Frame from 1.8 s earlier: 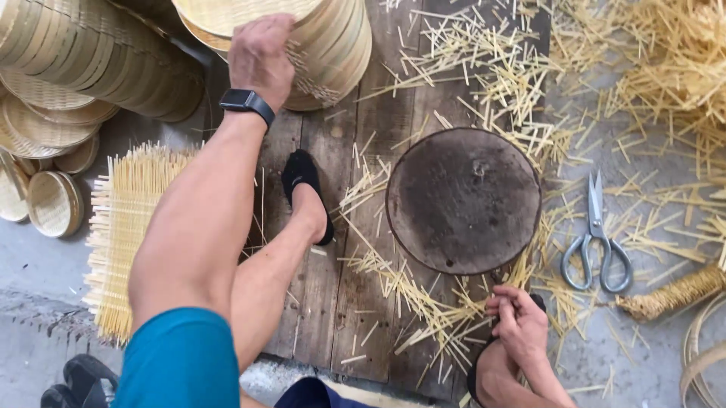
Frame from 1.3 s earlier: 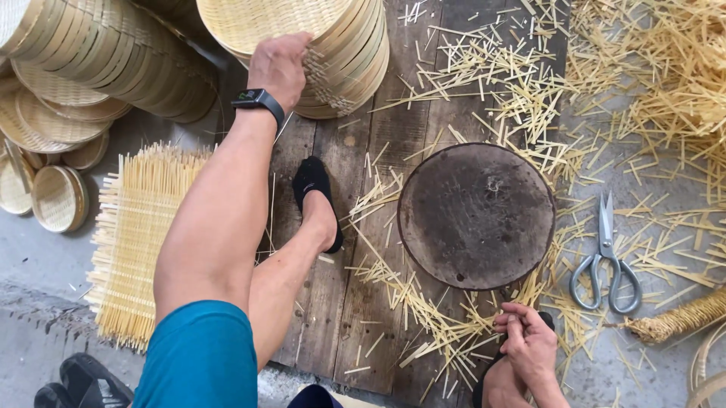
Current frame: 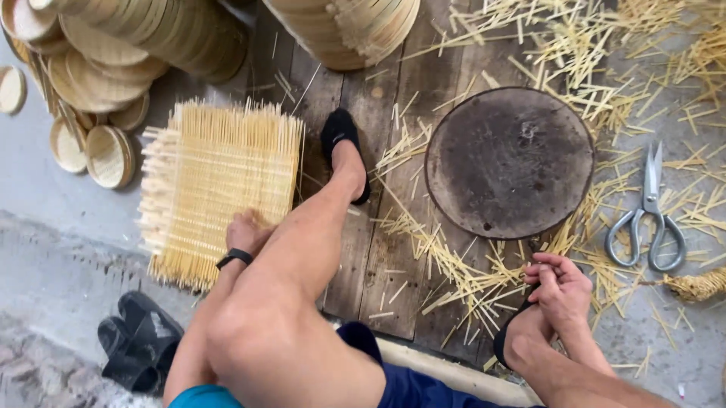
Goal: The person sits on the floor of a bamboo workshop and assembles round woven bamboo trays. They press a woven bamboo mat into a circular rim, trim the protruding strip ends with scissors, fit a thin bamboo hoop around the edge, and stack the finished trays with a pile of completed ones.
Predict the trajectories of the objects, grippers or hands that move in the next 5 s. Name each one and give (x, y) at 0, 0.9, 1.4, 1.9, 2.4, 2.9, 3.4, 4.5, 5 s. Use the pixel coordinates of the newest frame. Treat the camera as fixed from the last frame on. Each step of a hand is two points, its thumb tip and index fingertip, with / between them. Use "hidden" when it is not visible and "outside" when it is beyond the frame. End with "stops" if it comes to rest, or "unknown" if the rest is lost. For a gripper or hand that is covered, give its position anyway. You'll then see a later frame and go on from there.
woven bamboo mat: (221, 190) (65, 161) (535, 175) (529, 167) (532, 158) (529, 156) (531, 174) stops
thin bamboo hoop: hidden hidden hidden hidden hidden outside outside (575, 169) (540, 182)
left hand: (280, 222)/(253, 219) (221, 170)/(216, 165) (473, 264)/(495, 246) (455, 186)/(439, 163) (480, 237)/(513, 195) (483, 245)/(515, 199) (545, 129)/(575, 143) (446, 133)/(460, 127) (433, 134)/(440, 151)
right hand: (543, 266)/(536, 256) (545, 257)/(538, 249) (615, 214)/(608, 209) (605, 205)/(604, 192) (623, 206)/(620, 205) outside outside outside/(692, 143) (700, 155)/(663, 178)

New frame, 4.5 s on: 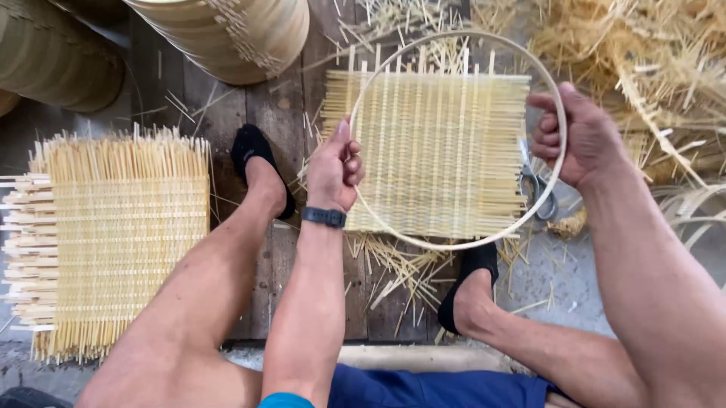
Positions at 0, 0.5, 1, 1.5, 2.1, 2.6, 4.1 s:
woven bamboo mat: (425, 150) (425, 150) (425, 150) (425, 150) (425, 150) (431, 143) (404, 151)
thin bamboo hoop: (456, 139) (432, 157) (411, 156) (411, 160) (414, 161) (421, 160) (409, 173)
left hand: (340, 126)/(351, 119) (328, 129)/(339, 146) (332, 164)/(327, 150) (336, 173)/(330, 162) (340, 174)/(335, 165) (382, 114)/(368, 98) (403, 93)/(391, 107)
right hand: (564, 83)/(532, 102) (539, 111)/(520, 134) (484, 151)/(490, 135) (479, 150)/(484, 144) (484, 152)/(488, 150) (414, 212)/(425, 162) (448, 105)/(441, 110)

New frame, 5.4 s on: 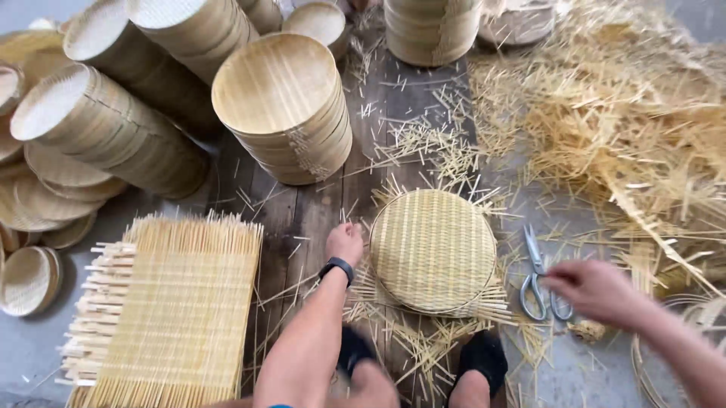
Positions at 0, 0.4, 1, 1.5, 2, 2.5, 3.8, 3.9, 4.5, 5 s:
woven bamboo mat: (432, 252) (436, 252) (441, 272) (449, 264) (447, 279) (429, 280) (428, 269) stops
metal scissors: (540, 275) (540, 275) (540, 275) (540, 275) (545, 266) (539, 306) (491, 259) (501, 272) (500, 261) (492, 255)
left hand: (359, 224)/(353, 225) (365, 223)/(374, 240) (373, 235)/(382, 242) (430, 268)/(397, 238) (428, 277)/(413, 236) (427, 245)/(416, 204) (436, 292)/(451, 255) (431, 292)/(454, 258) (424, 295)/(456, 279) (465, 251)/(407, 249)
right hand: (547, 283)/(548, 278) (489, 256)/(495, 270) (534, 263)/(511, 266) (450, 255)/(439, 222) (537, 270)/(548, 261) (540, 332)/(543, 325) (503, 272)/(512, 267) (506, 283)/(518, 277) (499, 274)/(519, 266) (492, 268)/(517, 259)

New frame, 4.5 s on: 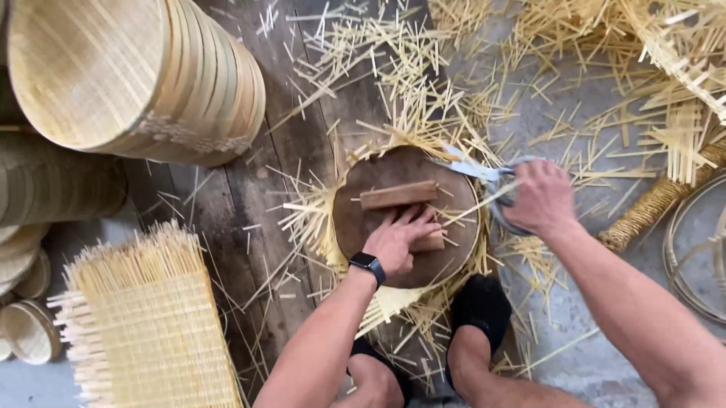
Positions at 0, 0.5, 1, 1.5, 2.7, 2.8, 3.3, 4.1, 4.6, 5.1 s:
woven bamboo mat: (406, 221) (401, 224) (400, 215) (402, 214) (400, 212) (395, 207) (401, 209) (400, 215) (402, 221) (405, 219)
round dark wooden mold: (406, 216) (403, 220) (404, 214) (404, 216) (400, 214) (394, 208) (399, 211) (399, 216) (402, 221) (405, 221)
metal scissors: (495, 177) (481, 177) (474, 169) (496, 175) (494, 172) (491, 168) (494, 177) (499, 179) (540, 156) (581, 150)
left hand: (403, 252)/(437, 223) (440, 188)/(371, 202) (450, 215)/(379, 191) (447, 246)/(397, 189) (408, 265)/(419, 210) (417, 256)/(407, 211) (434, 240)/(423, 230) (409, 261)/(397, 257) (399, 265)/(391, 260) (436, 158)/(429, 154)
right hand: (498, 192)/(524, 173) (485, 191)/(518, 169) (503, 189)/(514, 169) (518, 189)/(524, 179) (503, 181)/(517, 175) (510, 182)/(523, 172) (513, 181)/(526, 175) (505, 195)/(518, 176) (541, 184)/(558, 172) (471, 222)/(480, 217)

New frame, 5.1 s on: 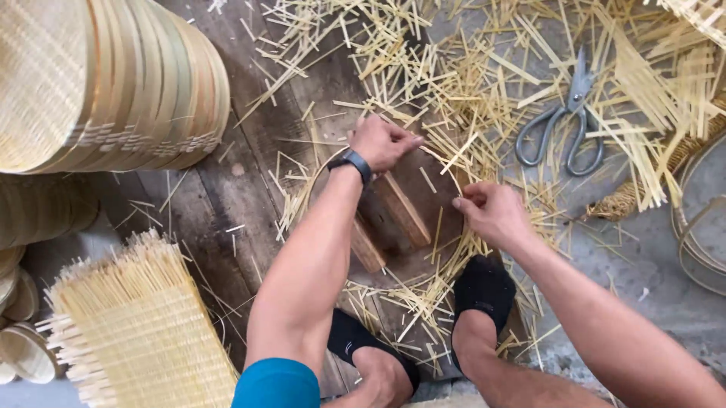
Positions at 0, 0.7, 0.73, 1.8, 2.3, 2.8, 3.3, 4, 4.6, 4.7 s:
woven bamboo mat: (387, 210) (380, 213) (382, 211) (403, 204) (369, 199) (469, 199) (283, 192) (379, 205) (339, 170) (191, 157)
thin bamboo hoop: (387, 210) (380, 212) (383, 210) (404, 200) (371, 188) (469, 170) (291, 164) (383, 184) (359, 134) (250, 86)
round dark wooden mold: (387, 212) (380, 213) (382, 211) (402, 206) (374, 197) (481, 217) (437, 210) (399, 210) (361, 210) (361, 210)
left hand: (414, 139)/(406, 135) (312, 178)/(306, 180) (314, 181)/(309, 180) (379, 262)/(386, 262) (350, 261)/(344, 257) (408, 237)/(400, 191) (162, 185)/(202, 193) (348, 180)/(345, 170) (326, 224)/(334, 207) (250, 200)/(258, 183)
right hand: (457, 205)/(467, 197) (539, 150)/(547, 127) (520, 171)/(525, 154) (467, 237)/(464, 238) (439, 232)/(455, 194) (458, 216)/(454, 189) (464, 248)/(459, 228) (465, 281)/(455, 275) (461, 274)/(451, 268) (459, 271)/(451, 266)

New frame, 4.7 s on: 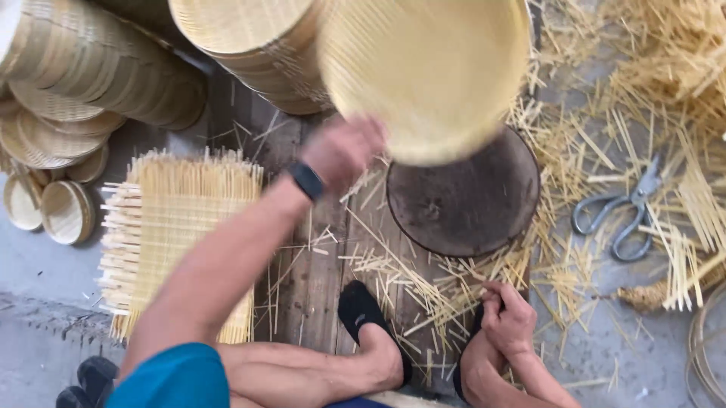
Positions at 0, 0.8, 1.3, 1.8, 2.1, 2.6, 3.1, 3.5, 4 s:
woven bamboo mat: (424, 62) (235, 6) (228, 24) stops
thin bamboo hoop: (424, 62) (232, 5) (234, 7) hidden hidden hidden hidden hidden hidden
woven bamboo mat: (176, 232) (176, 232) (176, 232) (176, 232) (176, 232) (176, 232) (183, 246) (180, 243) (52, 209)
left hand: (371, 145)/(385, 134) (245, 47)/(265, 34) (261, 156)/(219, 115) (226, 249)/(179, 232) (253, 261)/(219, 250) (252, 249)/(229, 236) (240, 254)/(207, 241) (246, 259)/(223, 243) (2, 222)/(22, 217)
right hand: (493, 292)/(487, 284) (494, 292)/(486, 282) (494, 291)/(487, 281) (486, 290)/(481, 283) (489, 288)/(483, 280) (492, 286)/(484, 277) (496, 286)/(486, 277) (490, 282)/(483, 273) (487, 275)/(484, 268)

